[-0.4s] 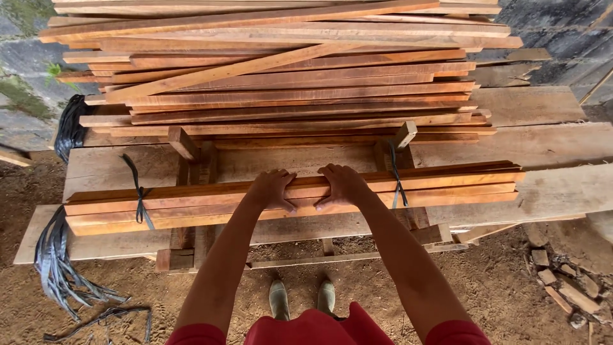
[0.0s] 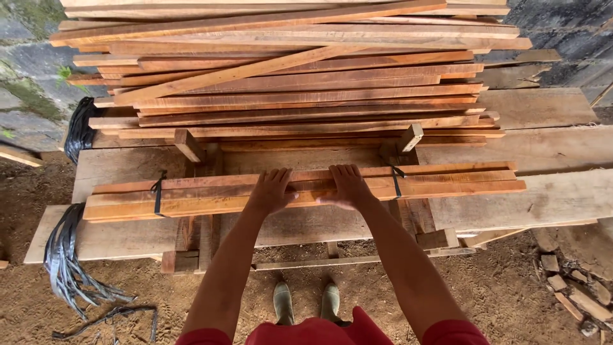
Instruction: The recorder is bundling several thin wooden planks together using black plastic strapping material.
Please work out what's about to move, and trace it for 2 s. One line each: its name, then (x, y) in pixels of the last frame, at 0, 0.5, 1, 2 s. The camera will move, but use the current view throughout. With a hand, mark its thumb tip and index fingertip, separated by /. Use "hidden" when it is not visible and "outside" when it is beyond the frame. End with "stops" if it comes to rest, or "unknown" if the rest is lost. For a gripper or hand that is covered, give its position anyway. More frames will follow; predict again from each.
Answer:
strapped bundle of wooden planks: (306, 190) (304, 184) (303, 174) (304, 173)
left hand: (294, 199)/(291, 170) (290, 209)/(289, 165) (288, 195)/(288, 155) (292, 192)/(287, 154)
right hand: (321, 204)/(330, 169) (319, 201)/(325, 161) (319, 190)/(325, 152) (316, 189)/(324, 148)

